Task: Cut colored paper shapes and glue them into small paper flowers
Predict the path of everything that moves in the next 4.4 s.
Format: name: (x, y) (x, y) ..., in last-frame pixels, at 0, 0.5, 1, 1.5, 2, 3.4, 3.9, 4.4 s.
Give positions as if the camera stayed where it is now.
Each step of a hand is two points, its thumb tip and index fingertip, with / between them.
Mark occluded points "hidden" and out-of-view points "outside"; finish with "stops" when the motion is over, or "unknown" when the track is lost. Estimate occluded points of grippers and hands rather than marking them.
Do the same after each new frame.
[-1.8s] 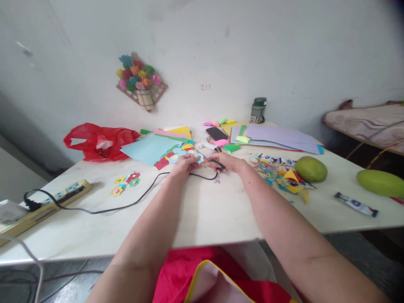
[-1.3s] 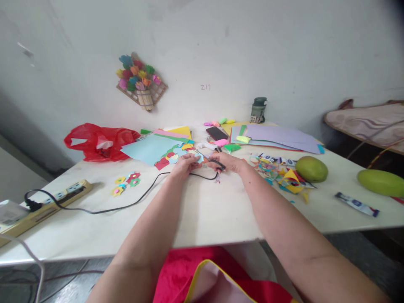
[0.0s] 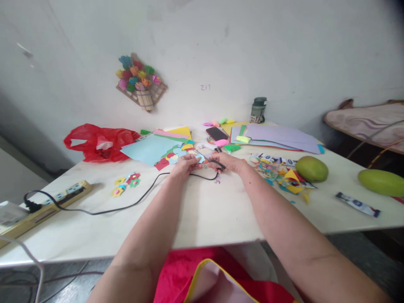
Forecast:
black-handled scissors: (212, 162) (212, 162) (211, 162) (212, 161) (212, 161) (214, 153) (214, 154) (217, 151)
right hand: (206, 168)/(209, 167) (205, 168)/(210, 167) (206, 167)/(210, 167) (206, 167)/(209, 167) (206, 166)/(210, 167) (209, 160)/(207, 150) (207, 160)/(207, 150) (208, 157)/(209, 150)

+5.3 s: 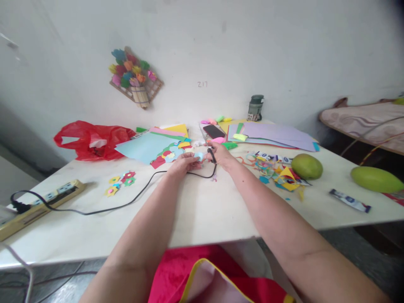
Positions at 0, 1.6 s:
right hand: (203, 156)/(203, 146) (206, 164)/(213, 165)

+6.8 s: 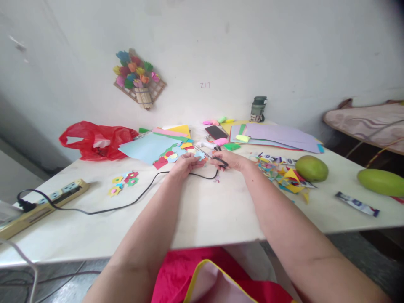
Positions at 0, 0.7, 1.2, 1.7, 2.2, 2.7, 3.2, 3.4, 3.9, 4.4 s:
black-handled scissors: (213, 158) (216, 151) (214, 149) (215, 148) (212, 150) (231, 144) (242, 145) (243, 147) (246, 151) (245, 160)
small light blue paper flower cutout: (199, 155) (199, 155) (202, 156) (204, 157) (203, 161) (195, 153) (195, 153) (199, 156) (204, 162) (208, 164)
left hand: (199, 158)/(196, 158) (200, 159)/(195, 159) (203, 160)/(198, 161) (200, 158)/(202, 159) (205, 159)/(200, 161) (199, 152)/(196, 155) (200, 151)/(195, 154) (203, 153)/(198, 157) (206, 160)/(203, 162) (205, 161)/(205, 158)
right hand: (209, 161)/(216, 164) (209, 158)/(213, 155) (208, 158)/(208, 148) (209, 156)/(210, 147) (208, 159)/(207, 149) (226, 145)/(229, 146) (241, 147)/(246, 147) (244, 150)/(249, 148) (248, 154)/(250, 149) (245, 156)/(245, 154)

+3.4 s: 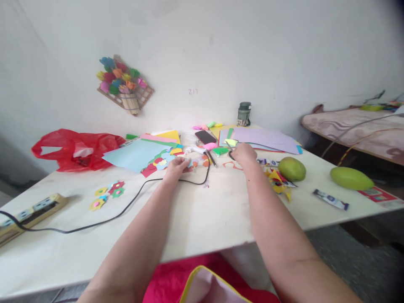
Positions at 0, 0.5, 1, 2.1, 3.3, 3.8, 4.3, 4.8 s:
black-handled scissors: (230, 151) (233, 156) (233, 164) (234, 163) (232, 164) (235, 147) (223, 145) (210, 148)
small light blue paper flower cutout: (188, 162) (193, 168) (198, 170) (197, 162) (198, 167) stops
left hand: (192, 159)/(187, 163) (195, 166)/(193, 168) (195, 167)/(195, 164) (196, 159)/(193, 165) (194, 165)/(194, 169) (194, 166)/(195, 170) (195, 164)/(194, 166) (198, 150)/(192, 144)
right hand: (232, 154)/(236, 152) (235, 158)/(237, 153) (233, 160)/(233, 158) (195, 157)/(200, 161) (233, 166)/(234, 162) (235, 152)/(236, 148) (219, 143)/(220, 147) (206, 146)/(208, 152)

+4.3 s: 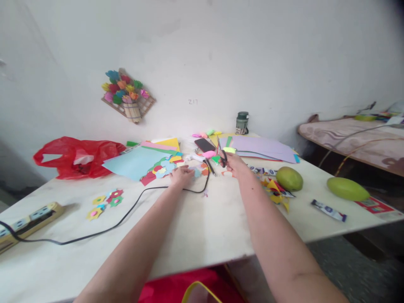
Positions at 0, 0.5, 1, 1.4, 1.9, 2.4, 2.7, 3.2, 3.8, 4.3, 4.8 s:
black-handled scissors: (222, 154) (209, 157) (209, 139) (206, 140) (206, 138) (206, 138) (205, 136) (206, 136) (203, 134) (203, 137) (204, 133)
peach clay packet: (204, 135) (204, 135) (204, 135) (204, 135) (204, 135) (204, 135) (202, 134) (192, 145) stops
left hand: (195, 172)/(194, 174) (197, 158)/(192, 152) (196, 143)/(193, 143) (195, 142)/(193, 142) (195, 143)/(193, 142) (195, 142)/(193, 141) (195, 142)/(192, 141) (190, 143)/(187, 142) (191, 147)/(189, 144) stops
right hand: (218, 152)/(219, 156) (205, 154)/(207, 160) (206, 145)/(212, 146) (207, 143)/(211, 141) (207, 141)/(210, 138) (207, 139)/(208, 136) (208, 139)/(210, 137) (209, 142)/(210, 142) (206, 138)/(207, 136) (203, 139)/(205, 136) (207, 136)/(207, 135)

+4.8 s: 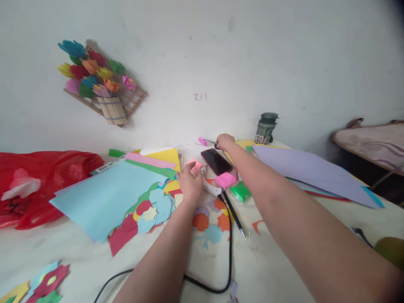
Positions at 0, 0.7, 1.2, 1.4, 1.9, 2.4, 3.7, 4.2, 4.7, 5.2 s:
black-handled scissors: (215, 144) (239, 147) (231, 146) (227, 146) (230, 143) (244, 147) (241, 139) (255, 174) (278, 192) (275, 193)
purple clay packet: (203, 141) (205, 164) (207, 165) (207, 166) (206, 166) (201, 162) stops
light green clay packet: (221, 139) (221, 139) (221, 139) (221, 139) (218, 134) (214, 168) (219, 168) (218, 170) (220, 176) (220, 176)
yellow clay packet: (231, 139) (231, 139) (231, 139) (231, 139) (231, 139) (231, 139) (228, 135) (229, 166) (231, 172) (231, 172)
left hand: (201, 171)/(198, 164) (209, 171)/(198, 161) (210, 172)/(204, 162) (210, 173)/(204, 162) (206, 173)/(200, 161) (213, 176)/(207, 161) (219, 178)/(217, 163) (218, 182)/(213, 163) (209, 189)/(200, 175) (184, 208)/(180, 193)
right hand: (219, 147)/(218, 144) (236, 151)/(238, 152) (227, 147)/(234, 151) (223, 146)/(228, 150) (224, 145)/(229, 147) (242, 151)/(248, 153) (246, 143)/(244, 141) (261, 182)/(258, 177) (280, 192)/(282, 189) (278, 196)/(282, 191)

